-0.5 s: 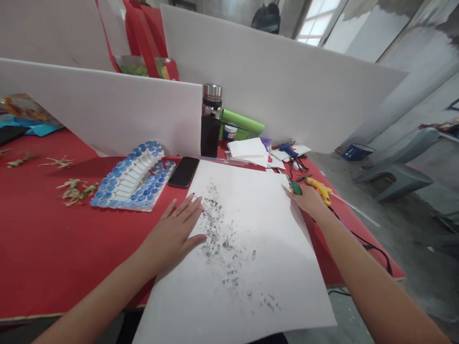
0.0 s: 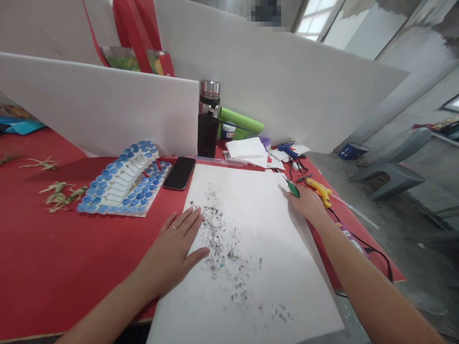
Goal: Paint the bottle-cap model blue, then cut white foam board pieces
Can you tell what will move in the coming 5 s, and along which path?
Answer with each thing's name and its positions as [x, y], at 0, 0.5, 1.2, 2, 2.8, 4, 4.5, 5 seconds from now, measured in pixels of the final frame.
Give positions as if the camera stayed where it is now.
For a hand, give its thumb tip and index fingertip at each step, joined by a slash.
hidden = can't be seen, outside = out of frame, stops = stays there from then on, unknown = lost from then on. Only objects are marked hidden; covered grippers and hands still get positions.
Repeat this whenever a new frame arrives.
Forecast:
green utility knife: [293, 188] [289, 188] [286, 188] [279, 182] [305, 178] [267, 172] [264, 172] [259, 171]
left hand: [208, 248]/[206, 217] [206, 244]/[204, 216] [223, 241]/[219, 213] [235, 237]/[233, 213] [264, 269]/[272, 251] [233, 202]/[240, 194] [247, 205]/[243, 192] [249, 195]/[245, 181]
right hand: [290, 193]/[292, 193] [289, 194]/[290, 195] [287, 193]/[287, 195] [284, 187]/[282, 185] [297, 187]/[298, 184] [265, 184]/[264, 177] [263, 182]/[262, 179] [260, 180]/[257, 178]

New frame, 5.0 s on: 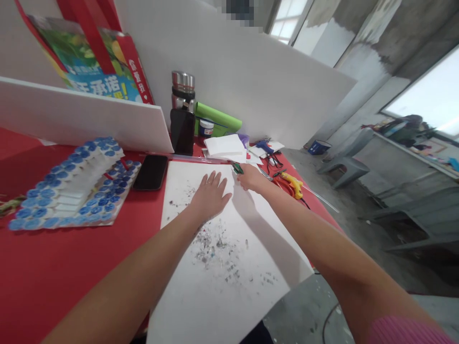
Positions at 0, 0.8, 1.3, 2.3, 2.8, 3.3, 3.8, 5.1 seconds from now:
green utility knife: [238, 169] hidden hidden [258, 230] [259, 230] [281, 285] hidden [376, 196]
long narrow white foam board strip: hidden hidden hidden hidden hidden hidden [274, 222] [297, 150]
left hand: [229, 193]/[225, 180] [232, 189]/[229, 176] [232, 188]/[229, 176] [231, 188]/[229, 176] [244, 231]/[238, 209] [242, 227]/[236, 205] [242, 225]/[236, 203] [146, 163]/[143, 127]

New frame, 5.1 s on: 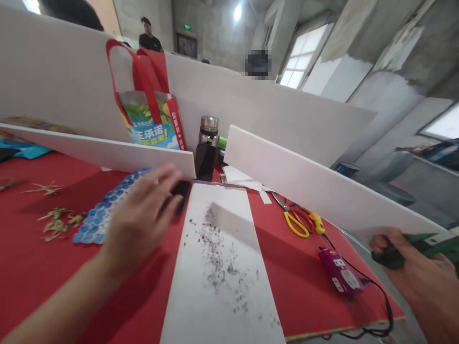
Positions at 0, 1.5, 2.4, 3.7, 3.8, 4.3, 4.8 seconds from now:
paint-speckled white foam board: [219, 253] [219, 253] [219, 253] [241, 271] [241, 266] [192, 276] [186, 283]
green utility knife: [416, 248] [297, 167] [250, 173] [307, 244] [308, 243] [317, 248] [300, 245]
long narrow white foam board strip: [316, 186] [189, 106] [150, 165] stops
wide plain white foam board panel: [115, 153] [122, 146] [145, 131] stops
left hand: [181, 199]/[183, 173] [92, 141]/[58, 108] [163, 213]/[168, 205] [212, 261]/[205, 237] [212, 260]/[206, 236] [202, 232]/[205, 217] [239, 269]/[241, 245]
right hand: [377, 227]/[393, 234] [268, 167]/[276, 178] [232, 176]/[236, 172] [286, 246]/[285, 237] [288, 246]/[287, 236] [296, 245]/[297, 242] [288, 255]/[287, 247]

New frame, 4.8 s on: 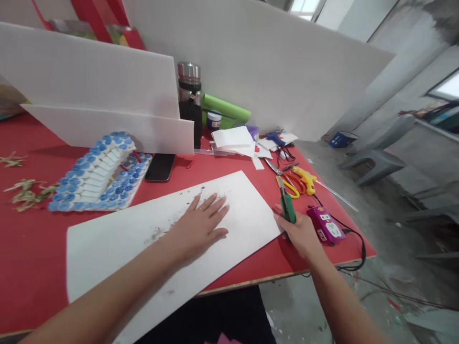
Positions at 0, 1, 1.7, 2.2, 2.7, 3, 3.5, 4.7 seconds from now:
paint-speckled white foam board: [176, 244] [179, 233] stops
green utility knife: [287, 204] [288, 195] [282, 197] [269, 181] [242, 175] [241, 175] [240, 175] [257, 202]
left hand: [225, 228]/[229, 208] [230, 212]/[233, 193] [235, 205]/[233, 189] [231, 204]/[230, 190] [233, 203]/[230, 185] stops
right hand: [274, 214]/[274, 208] [276, 203]/[277, 199] [274, 203]/[276, 205] [268, 186]/[266, 185] [244, 181]/[245, 182] [242, 181]/[243, 182] [242, 180]/[244, 182] [264, 213]/[266, 212]

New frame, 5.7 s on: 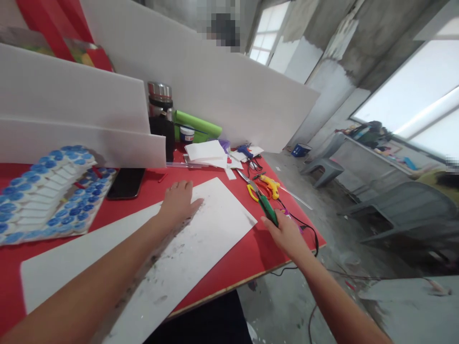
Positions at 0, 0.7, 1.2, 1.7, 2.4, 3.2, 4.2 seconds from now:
paint-speckled white foam board: [147, 256] [154, 252] [151, 244] [161, 237] [161, 242] [138, 248] [138, 248]
green utility knife: [268, 208] [242, 197] [239, 199] [216, 190] [233, 185] [212, 195] [201, 190]
small white foam board piece: hidden hidden [223, 207] [236, 225] [237, 197] [217, 198] [217, 198]
left hand: [201, 199]/[192, 187] [196, 191]/[191, 196] [193, 177]/[182, 188] [198, 170]/[188, 180] [194, 186]/[190, 198] [190, 189]/[191, 196] [187, 190]/[188, 193]
right hand: [264, 219]/[273, 225] [235, 204]/[243, 209] [228, 205]/[234, 205] [212, 199]/[215, 211] [231, 197]/[235, 197] [216, 202]/[216, 205] [207, 198]/[202, 186]

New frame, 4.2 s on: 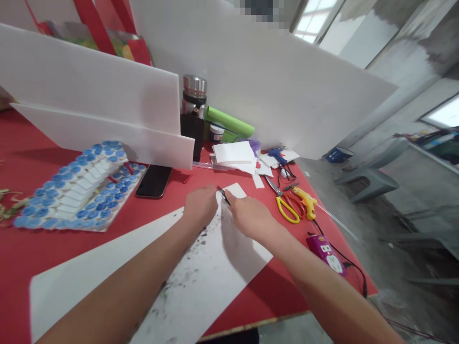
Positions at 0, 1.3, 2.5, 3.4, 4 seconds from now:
green utility knife: [226, 198] [228, 197] [244, 225] [285, 228] [293, 223]
small white foam board piece: [247, 218] [247, 218] [247, 218] [247, 218] [259, 235]
left hand: [211, 194]/[211, 196] [251, 285]/[232, 227] [245, 270]/[230, 223] [240, 271]/[225, 223] [225, 303]/[228, 238]
right hand: [232, 208]/[227, 192] [234, 207]/[226, 194] [254, 237]/[243, 218] [282, 238]/[292, 248] [277, 230]/[282, 225]

